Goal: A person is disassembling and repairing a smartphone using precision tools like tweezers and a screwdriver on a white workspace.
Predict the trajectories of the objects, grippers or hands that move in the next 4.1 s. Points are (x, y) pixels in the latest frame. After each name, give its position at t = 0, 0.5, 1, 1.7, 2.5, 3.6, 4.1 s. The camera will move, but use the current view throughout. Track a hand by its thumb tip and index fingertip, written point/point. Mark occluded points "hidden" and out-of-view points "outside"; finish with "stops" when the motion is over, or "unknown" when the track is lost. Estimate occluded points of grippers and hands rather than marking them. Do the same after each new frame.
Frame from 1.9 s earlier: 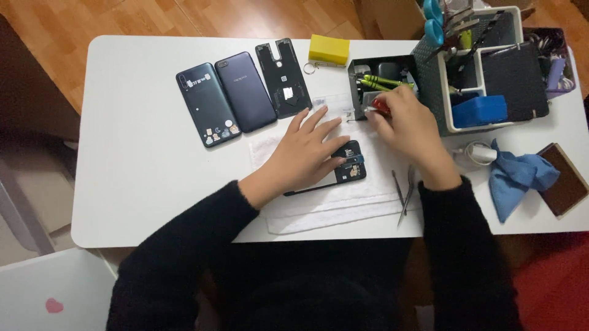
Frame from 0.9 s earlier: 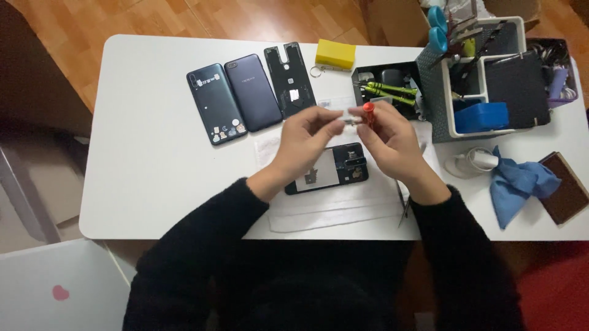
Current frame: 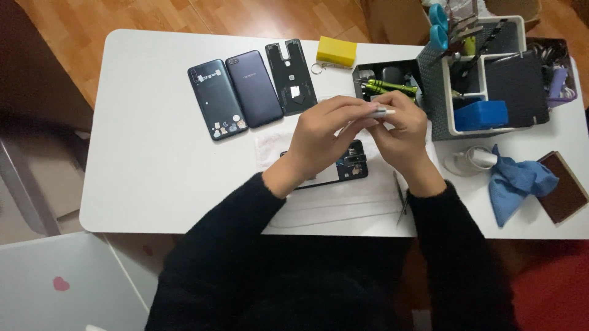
small silver magnet piece with white tip: (382, 112) (377, 114) (381, 115) (376, 114) (363, 107) stops
left hand: (369, 120)/(378, 105) (367, 121)/(374, 109) (371, 124)/(378, 110) (368, 122)/(374, 107) (363, 115)/(360, 102) (359, 114)/(358, 109) (357, 114)/(355, 110)
right hand: (360, 108)/(362, 114) (361, 109)/(360, 115) (363, 107)/(360, 111) (363, 109)/(359, 111) (357, 108)/(362, 107) (365, 109)/(372, 83) (368, 108)/(373, 89)

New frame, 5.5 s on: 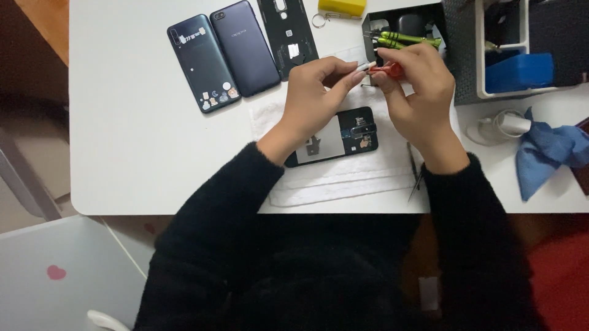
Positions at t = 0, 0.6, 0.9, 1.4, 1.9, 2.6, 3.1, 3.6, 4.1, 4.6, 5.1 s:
red precision screwdriver: (389, 70) (391, 70) (391, 70) (391, 71) (392, 70) (396, 69) (398, 70) (405, 70) (411, 92) (405, 96) (407, 95)
small silver magnet piece with white tip: (364, 67) (357, 73) (357, 73) (357, 73) (358, 73) (356, 70) (357, 71) (355, 73) (337, 101) (333, 107) (332, 106)
left hand: (363, 75)/(361, 70) (354, 80)/(350, 82) (353, 81)/(352, 80) (352, 79)/(351, 80) (352, 78)/(351, 78) (353, 73)/(353, 70) (352, 74)/(353, 69) (349, 79)/(348, 77) (331, 100)/(328, 102) (332, 108)/(328, 105) (331, 109)/(328, 104)
right hand: (375, 70)/(380, 51) (381, 69)/(384, 52) (382, 69)/(384, 52) (379, 70)/(383, 53) (382, 69)/(386, 51) (388, 68)/(392, 48) (394, 68)/(399, 48) (406, 68)/(411, 51) (411, 90)/(415, 70) (400, 95)/(402, 77) (404, 94)/(408, 75)

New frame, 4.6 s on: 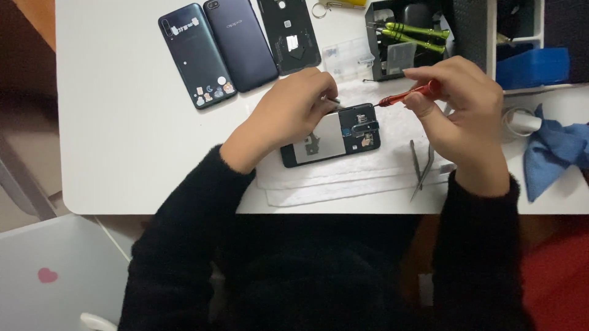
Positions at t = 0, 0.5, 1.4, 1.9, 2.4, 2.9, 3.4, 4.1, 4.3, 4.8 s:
red precision screwdriver: (410, 94) (413, 92) (410, 93) (410, 93) (407, 95) (411, 86) (399, 91) (383, 98) (379, 99) hidden
left hand: (332, 104)/(328, 101) (332, 105)/(328, 100) (331, 104)/(329, 101) (331, 104)/(328, 101) (331, 104)/(331, 101) (390, 106)/(381, 98) (390, 101)/(390, 98) (379, 96)/(391, 91) (399, 115)/(396, 96) (391, 106)/(385, 98)
right hand: (404, 93)/(407, 73) (409, 91)/(414, 71) (405, 90)/(410, 72) (406, 91)/(410, 71) (403, 93)/(405, 74) (387, 70)/(415, 99) (374, 82)/(413, 88) (411, 83)/(406, 82) (384, 83)/(419, 94) (397, 79)/(414, 97)

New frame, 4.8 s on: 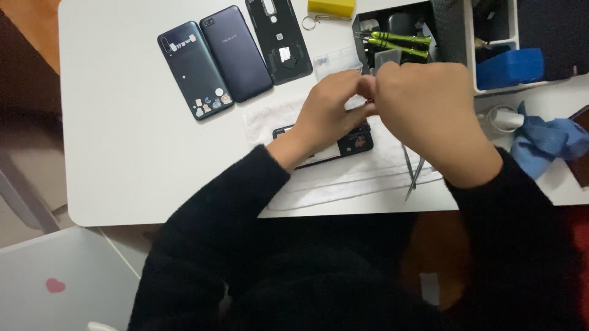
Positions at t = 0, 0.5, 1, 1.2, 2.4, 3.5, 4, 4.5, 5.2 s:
left hand: (382, 107)/(376, 100) (375, 100)/(373, 101) (373, 94)/(376, 101) (377, 95)/(386, 94) (376, 105)/(370, 106) (382, 103)/(379, 103) (374, 103)/(373, 107) (384, 109)/(368, 98) (385, 114)/(379, 96)
right hand: (387, 82)/(403, 98) (367, 80)/(391, 84) (376, 82)/(379, 67) (383, 77)/(397, 79) (375, 92)/(395, 100) (374, 84)/(406, 93) (371, 90)/(399, 99) (370, 92)/(396, 96) (377, 85)/(409, 94)

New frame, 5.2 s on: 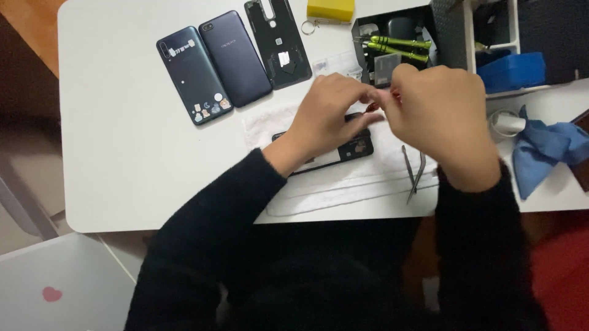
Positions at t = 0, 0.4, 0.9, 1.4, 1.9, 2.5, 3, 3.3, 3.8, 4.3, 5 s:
red precision screwdriver: (376, 104) (414, 77) (390, 84) (386, 81) (388, 83) (392, 83) (397, 104) (400, 110) (405, 110) (403, 117) (400, 119)
small silver magnet piece with white tip: hidden hidden hidden (351, 86) (357, 85) (358, 85) (356, 107) (353, 113) (344, 107) (323, 100) (318, 89)
black SIM card tray: hidden (360, 96) (360, 96) (360, 96) (360, 96) (360, 96) (358, 118) (353, 124) (344, 114) (322, 106) (316, 99)
left hand: (384, 120)/(377, 102) (371, 151)/(342, 124) (338, 129)/(337, 116) (346, 88)/(345, 88) (353, 90)/(350, 94) (353, 89)/(353, 89) (350, 110)/(353, 110) (347, 117)/(350, 116) (337, 111)/(341, 108) (315, 103)/(313, 105) (360, 154)/(364, 138)
right hand: (375, 91)/(407, 100) (412, 64)/(417, 72) (375, 78)/(389, 80) (378, 77)/(384, 74) (373, 82)/(382, 77) (381, 82)/(386, 75) (388, 102)/(392, 96) (392, 108)/(396, 103) (400, 103)/(404, 101) (395, 113)/(398, 113) (391, 114)/(394, 115)

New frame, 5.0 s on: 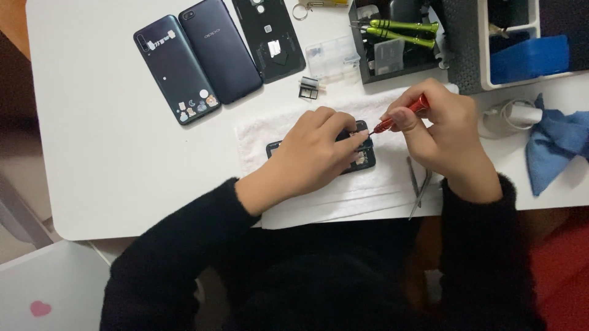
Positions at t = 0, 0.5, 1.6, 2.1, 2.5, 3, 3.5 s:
red precision screwdriver: (401, 115) (405, 114) (408, 112) (414, 106) (411, 108) (411, 110) (401, 115)
left hand: (358, 152)/(362, 135) (358, 154)/(362, 135) (341, 133)/(345, 124) (364, 154)/(363, 128) (362, 147)/(358, 143) (357, 147)/(350, 152) (348, 142)/(342, 153)
right hand: (391, 110)/(394, 110) (395, 108)/(399, 108) (401, 105)/(404, 104) (418, 87)/(416, 92) (418, 86)/(413, 91) (419, 92)/(415, 95) (406, 102)/(405, 101)

